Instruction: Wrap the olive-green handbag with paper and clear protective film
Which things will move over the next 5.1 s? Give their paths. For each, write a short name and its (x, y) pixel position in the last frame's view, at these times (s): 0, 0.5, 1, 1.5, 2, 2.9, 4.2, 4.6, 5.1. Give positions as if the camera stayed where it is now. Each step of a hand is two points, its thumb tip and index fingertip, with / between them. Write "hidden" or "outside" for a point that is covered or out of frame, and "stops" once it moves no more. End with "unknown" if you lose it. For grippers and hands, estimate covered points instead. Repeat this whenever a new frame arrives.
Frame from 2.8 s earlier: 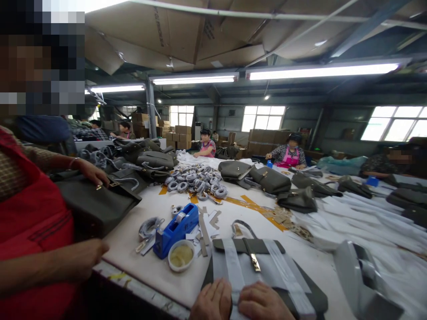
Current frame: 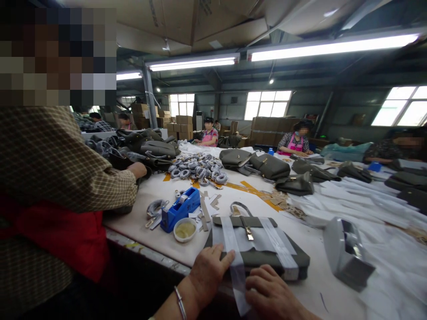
translucent white paper strip: (234, 255) (230, 241) (231, 240) (231, 235) (230, 233) (231, 239) (232, 243) (235, 254) (232, 251)
left hand: (225, 263)/(234, 253) (227, 261)/(235, 248) (224, 261)/(234, 248) (223, 263)/(234, 242) (228, 264)/(229, 246) (226, 263)/(233, 251) (222, 266)/(237, 250) (226, 268)/(236, 262) (228, 270)/(235, 263)
right hand: (250, 306)/(248, 304) (244, 268)/(232, 253) (248, 267)/(240, 249) (237, 252)/(232, 242) (239, 249)/(226, 231) (240, 263)/(236, 250) (251, 307)/(241, 290) (248, 311)/(244, 313) (246, 287)/(241, 292)

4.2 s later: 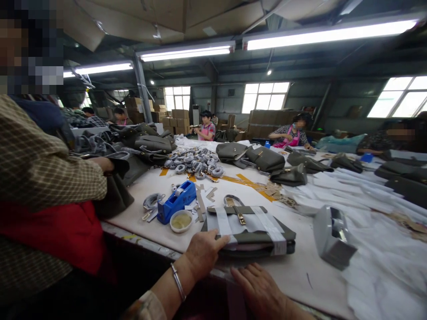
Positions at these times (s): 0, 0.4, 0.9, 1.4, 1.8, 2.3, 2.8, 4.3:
translucent white paper strip: (225, 231) (227, 241) (225, 238) (224, 239) (226, 241) (225, 237) (224, 235) (221, 229)
left hand: (215, 252)/(229, 238) (219, 254)/(229, 248) (221, 256)/(228, 250) (220, 256)/(227, 249) (217, 258)/(227, 250) (225, 270)/(228, 254) (219, 252)/(224, 257) (226, 255)/(232, 259)
right hand: (241, 287)/(232, 273) (237, 290)/(234, 292) (237, 270)/(231, 275) unknown

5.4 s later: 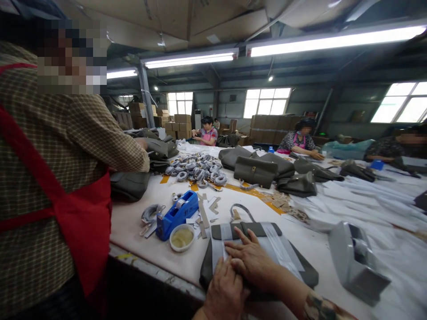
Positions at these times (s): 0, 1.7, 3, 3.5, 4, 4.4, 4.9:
piece of clear tape: hidden (342, 266) hidden (226, 244) (227, 245) (228, 246) hidden
left hand: (248, 288)/(244, 269) (242, 281)/(242, 265) (249, 287)/(240, 268) (253, 288)/(241, 268) (253, 290)/(241, 268) (252, 292)/(242, 265) (249, 292)/(239, 264)
right hand: (232, 261)/(221, 252) (330, 279)/(331, 286) unknown

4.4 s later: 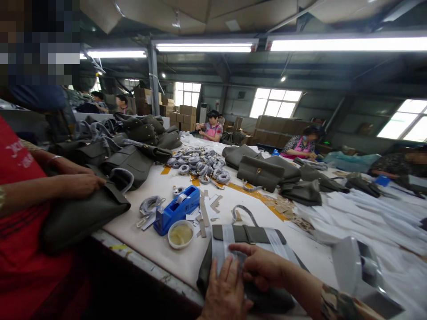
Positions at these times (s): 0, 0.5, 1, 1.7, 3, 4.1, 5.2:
right hand: (249, 273)/(230, 249) (249, 275)/(230, 247) (252, 261)/(233, 237) (252, 272)/(232, 250) (249, 273)/(231, 250) (242, 232)/(237, 232) (227, 249)/(229, 228)

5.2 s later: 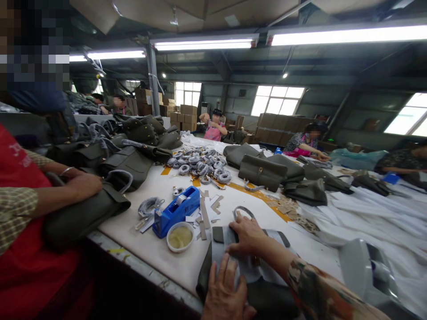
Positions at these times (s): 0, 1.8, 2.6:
piece of clear tape: hidden (378, 304) (237, 259)
right hand: (228, 253)/(230, 229) (367, 316)/(363, 314) (241, 266)/(228, 252)

